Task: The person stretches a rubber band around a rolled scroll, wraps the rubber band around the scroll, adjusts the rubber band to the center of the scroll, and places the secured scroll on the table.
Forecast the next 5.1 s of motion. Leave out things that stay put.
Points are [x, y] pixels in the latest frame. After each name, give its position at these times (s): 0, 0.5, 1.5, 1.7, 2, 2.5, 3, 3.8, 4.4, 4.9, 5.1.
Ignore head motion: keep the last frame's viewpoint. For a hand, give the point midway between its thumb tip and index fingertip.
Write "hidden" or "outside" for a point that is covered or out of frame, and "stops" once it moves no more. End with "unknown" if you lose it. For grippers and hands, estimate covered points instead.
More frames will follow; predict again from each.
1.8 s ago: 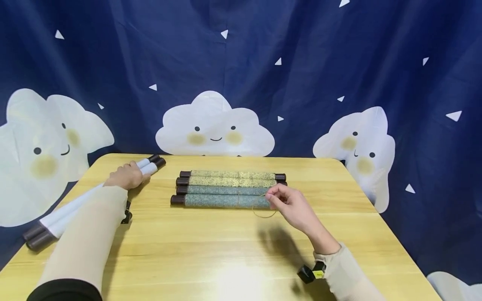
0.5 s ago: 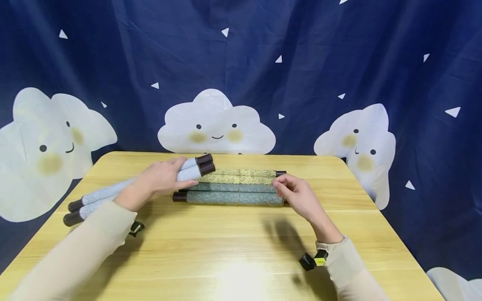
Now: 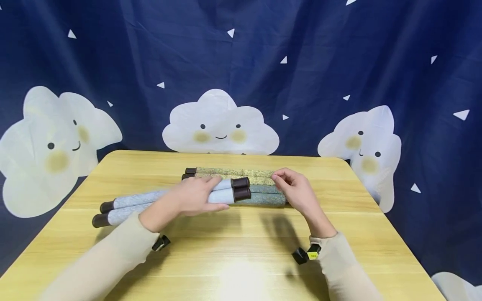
light blue rolled scroll: [172, 202] [191, 217] [194, 210] [195, 214] [197, 215] [191, 212] [183, 210] [189, 229] [189, 230] [192, 225] [192, 219]
tan rubber band: [270, 187] [259, 193] [243, 195] [256, 193] [256, 202] [232, 196] [240, 195] [240, 219] stops
left hand: [224, 194] [243, 208] [240, 194] [244, 201] [248, 211] [237, 193] [232, 182] [241, 207] [238, 222] [236, 219] [237, 211]
right hand: [270, 178] [257, 183] [239, 194] [250, 173] [242, 181] [230, 206] [243, 223] [236, 240] [239, 229] [240, 212] [237, 225]

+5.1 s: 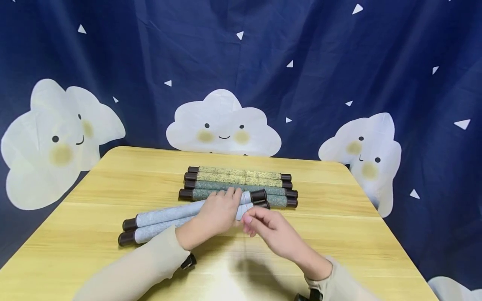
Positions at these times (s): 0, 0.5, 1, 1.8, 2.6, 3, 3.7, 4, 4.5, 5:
light blue rolled scroll: [196, 217] [190, 211] [191, 211] [186, 213] [190, 217] [184, 212] [180, 210] [180, 209] [182, 213] [187, 216]
tan rubber band: [246, 217] [247, 204] [246, 208] [238, 193] [242, 206] [238, 197] [233, 194] [232, 194] [239, 197] [237, 205]
left hand: [240, 210] [239, 197] [244, 189] [235, 183] [241, 191] [234, 178] [227, 173] [227, 173] [229, 179] [240, 184]
right hand: [242, 224] [247, 228] [242, 244] [246, 207] [215, 249] [235, 239] [242, 201] [239, 204] [235, 230] [216, 241]

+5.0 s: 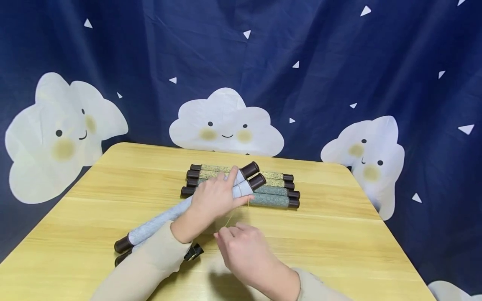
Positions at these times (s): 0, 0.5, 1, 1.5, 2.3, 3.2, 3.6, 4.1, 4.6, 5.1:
light blue rolled scroll: [191, 214] [191, 214] [196, 215] [199, 215] [200, 212] [201, 210] [196, 205] [201, 209] [202, 211] [204, 217]
tan rubber band: [241, 204] [246, 191] [254, 186] [256, 192] [255, 198] [253, 200] [246, 190] [247, 201] [250, 205] [251, 214]
left hand: [244, 183] [243, 181] [249, 186] [252, 190] [253, 197] [251, 193] [246, 189] [253, 201] [253, 204] [259, 215]
right hand: [220, 240] [268, 189] [259, 193] [261, 197] [260, 205] [253, 211] [259, 204] [272, 185] [260, 189] [258, 197]

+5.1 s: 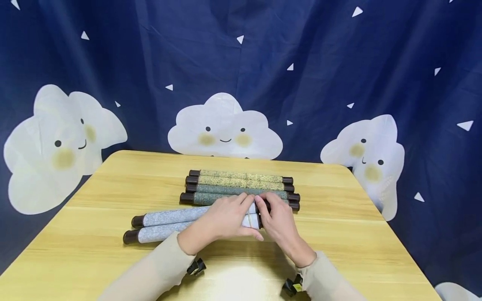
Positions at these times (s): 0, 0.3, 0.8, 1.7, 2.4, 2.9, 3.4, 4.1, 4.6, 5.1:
light blue rolled scroll: [201, 222] [201, 222] [209, 220] [209, 219] [216, 215] [206, 217] [211, 216] [215, 215] [217, 215] [223, 213]
tan rubber band: [249, 217] [249, 218] [254, 213] [254, 214] [257, 210] [248, 212] [251, 211] [249, 212] [250, 209] [253, 207]
left hand: [257, 219] [255, 218] [254, 215] [259, 212] [256, 210] [258, 208] [256, 209] [261, 208] [257, 207] [253, 208]
right hand: [255, 200] [257, 201] [266, 198] [268, 196] [273, 193] [261, 195] [267, 194] [271, 194] [273, 192] [277, 189]

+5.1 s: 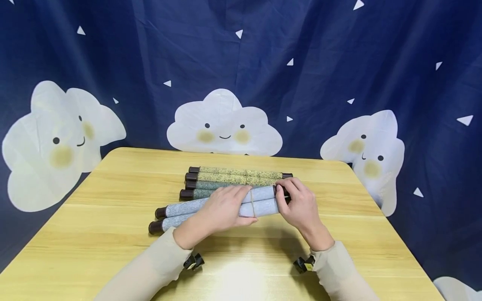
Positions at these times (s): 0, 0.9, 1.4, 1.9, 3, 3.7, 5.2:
light blue rolled scroll: [222, 210] [221, 211] [226, 209] [221, 210] [226, 209] [235, 205] [234, 204]
tan rubber band: [252, 204] [249, 206] [251, 204] [245, 208] [243, 208] [248, 203] hidden
right hand: [276, 186] [276, 186] [280, 185] [276, 188] [280, 186] [290, 182] [289, 182]

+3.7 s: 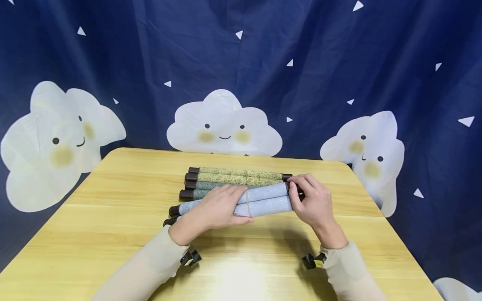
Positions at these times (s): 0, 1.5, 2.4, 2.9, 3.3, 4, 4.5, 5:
light blue rolled scroll: [235, 206] [234, 204] [240, 203] [238, 202] [243, 201] stops
left hand: [248, 204] [249, 203] [243, 203] [247, 202] [243, 202] [244, 202] [242, 202] [226, 206]
right hand: [289, 183] [289, 183] [294, 181] [294, 181] [298, 179] [299, 180] [302, 179] [296, 183]

